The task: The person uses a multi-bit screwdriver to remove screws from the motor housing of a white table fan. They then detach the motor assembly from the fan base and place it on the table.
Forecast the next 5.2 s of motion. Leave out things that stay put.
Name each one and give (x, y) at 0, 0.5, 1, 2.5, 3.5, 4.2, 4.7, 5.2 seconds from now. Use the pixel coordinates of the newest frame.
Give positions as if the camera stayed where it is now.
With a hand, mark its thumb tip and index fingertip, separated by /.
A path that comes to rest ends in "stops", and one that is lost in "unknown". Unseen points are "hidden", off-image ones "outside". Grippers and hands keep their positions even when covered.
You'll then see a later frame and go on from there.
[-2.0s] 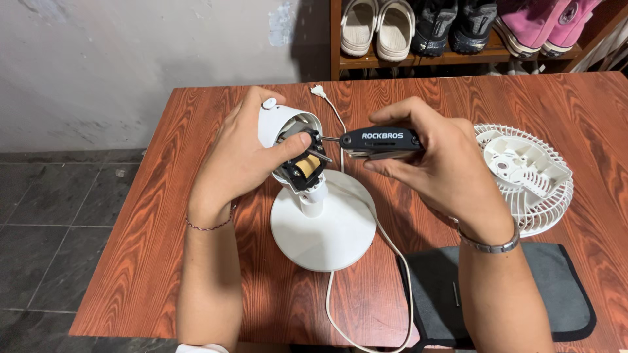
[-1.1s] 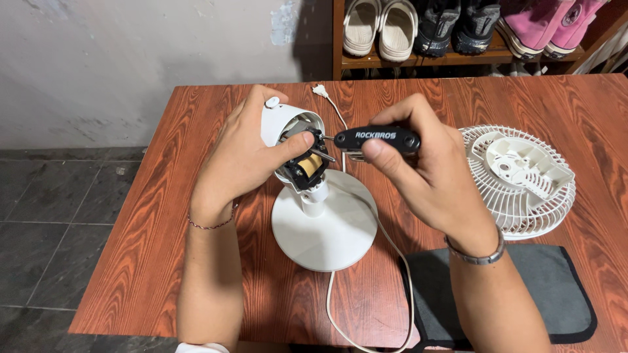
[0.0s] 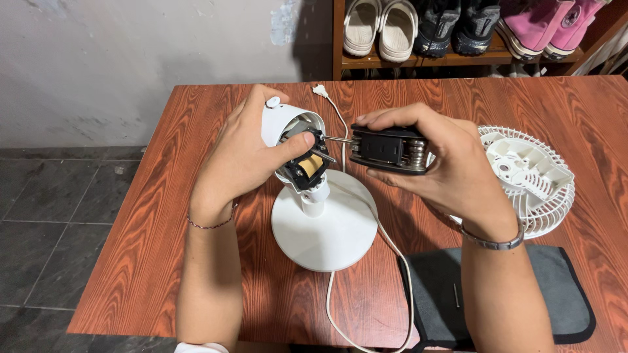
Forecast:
right hand: (364, 174)/(374, 128) (374, 165)/(388, 121) (380, 154)/(386, 120) (366, 163)/(383, 127) (361, 168)/(389, 114) (371, 153)/(380, 131) (367, 169)/(370, 145) (364, 171)/(377, 135)

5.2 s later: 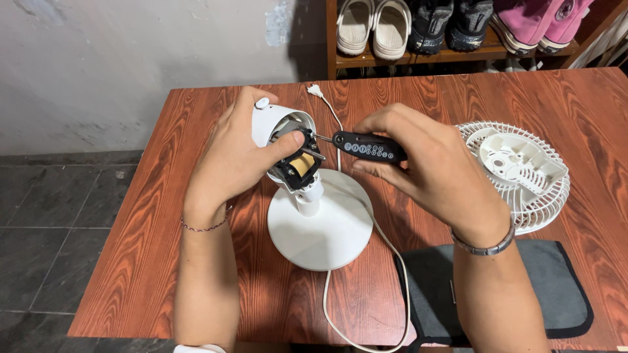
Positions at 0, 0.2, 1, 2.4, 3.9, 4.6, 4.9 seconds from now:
black Rockbros multi-bit screwdriver: (369, 147) (371, 141) (370, 143) (367, 141) (371, 139) (361, 157) (363, 161)
right hand: (353, 169)/(364, 133) (354, 160)/(366, 126) (354, 157)/(364, 127) (346, 165)/(377, 124) (370, 165)/(363, 151) (356, 167)/(346, 132) (339, 192)/(345, 141)

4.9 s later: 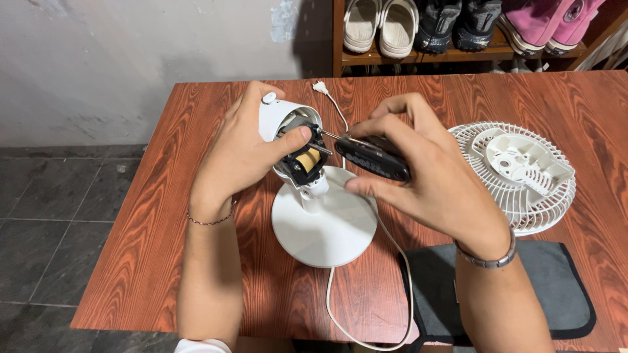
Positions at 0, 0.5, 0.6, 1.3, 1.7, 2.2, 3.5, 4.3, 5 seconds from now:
black Rockbros multi-bit screwdriver: (372, 158) (367, 158) (388, 136) (360, 144) (360, 147) (365, 144) (399, 150) (536, 295) (481, 284)
long silver screw: (320, 129) (320, 129) (320, 129) (324, 135) (327, 135) (334, 144) (352, 132) hidden hidden
right hand: (346, 188)/(354, 137) (363, 168)/(366, 136) (365, 142)/(375, 121) (329, 139)/(336, 139) (332, 142)/(336, 136) (339, 127)/(344, 125) (361, 146)/(369, 152) (506, 284)/(509, 274) (469, 297)/(465, 270)

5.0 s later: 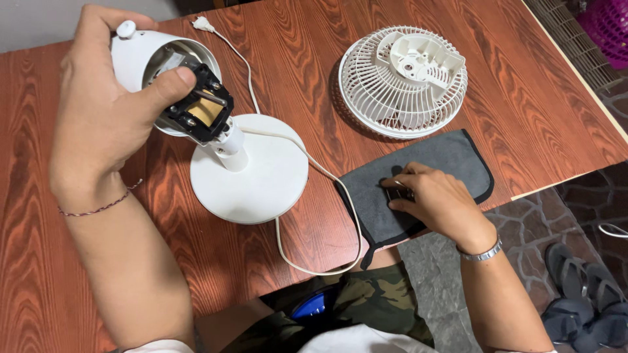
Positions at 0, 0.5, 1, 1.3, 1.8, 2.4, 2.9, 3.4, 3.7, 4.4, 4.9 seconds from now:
black Rockbros multi-bit screwdriver: (400, 192) (379, 200) (411, 198) (413, 198) (393, 197) (373, 180) (420, 179) (403, 175) (409, 159) (317, 110) (319, 109)
long silver screw: hidden hidden hidden hidden hidden hidden (406, 198) (390, 191) (377, 185) stops
long silver screw: (387, 194) (364, 196) stops
long silver screw: hidden hidden (400, 201) (401, 199) (384, 202) (365, 195) stops
right hand: (394, 206)/(386, 185) (372, 212)/(374, 203) (411, 216)/(399, 185) (409, 212)/(403, 186) (392, 208)/(387, 192) (371, 193)/(370, 179) (404, 189)/(411, 180) (393, 185)/(393, 172) (383, 167)/(389, 129) (310, 126)/(308, 82) (294, 103)/(306, 89)

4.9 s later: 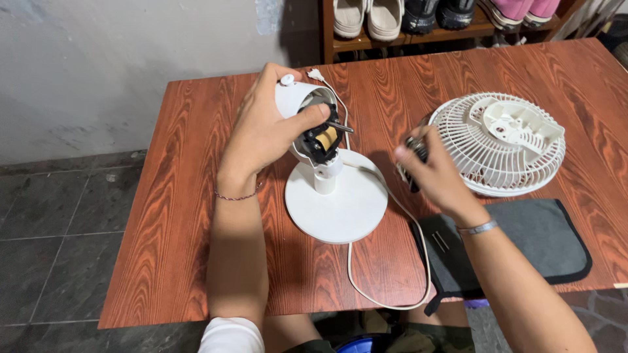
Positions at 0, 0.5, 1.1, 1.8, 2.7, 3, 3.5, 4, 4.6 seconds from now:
black Rockbros multi-bit screwdriver: (414, 157) (426, 115) (374, 144) (369, 142) (366, 142) (362, 160) (364, 148) (357, 153) (354, 141)
right hand: (392, 149)/(404, 139) (413, 133)/(416, 87) (371, 164)/(370, 135) (364, 161)/(371, 133) (376, 157)/(362, 124) (369, 174)/(347, 138) (379, 178)/(343, 158) (352, 179)/(359, 149) (380, 161)/(360, 110)

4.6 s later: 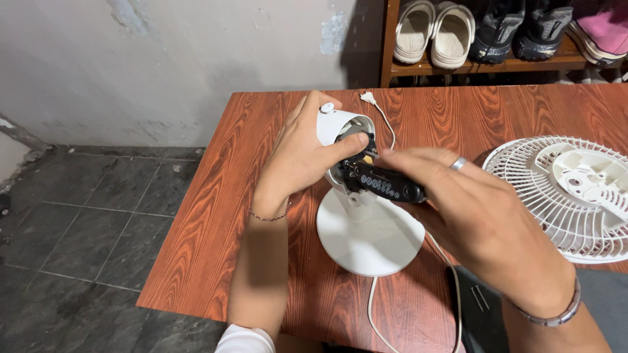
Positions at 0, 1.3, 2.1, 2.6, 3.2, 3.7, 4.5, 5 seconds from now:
black Rockbros multi-bit screwdriver: (385, 183) (387, 192) (389, 193) (388, 187) (389, 191) (387, 182) (380, 195) (385, 199)
right hand: (413, 207)/(394, 154) (404, 222)/(394, 177) (391, 230)/(370, 193) (401, 210)/(395, 174) (387, 229)/(367, 192) (386, 224)/(386, 160) (402, 213)/(371, 173) (365, 225)/(388, 171)

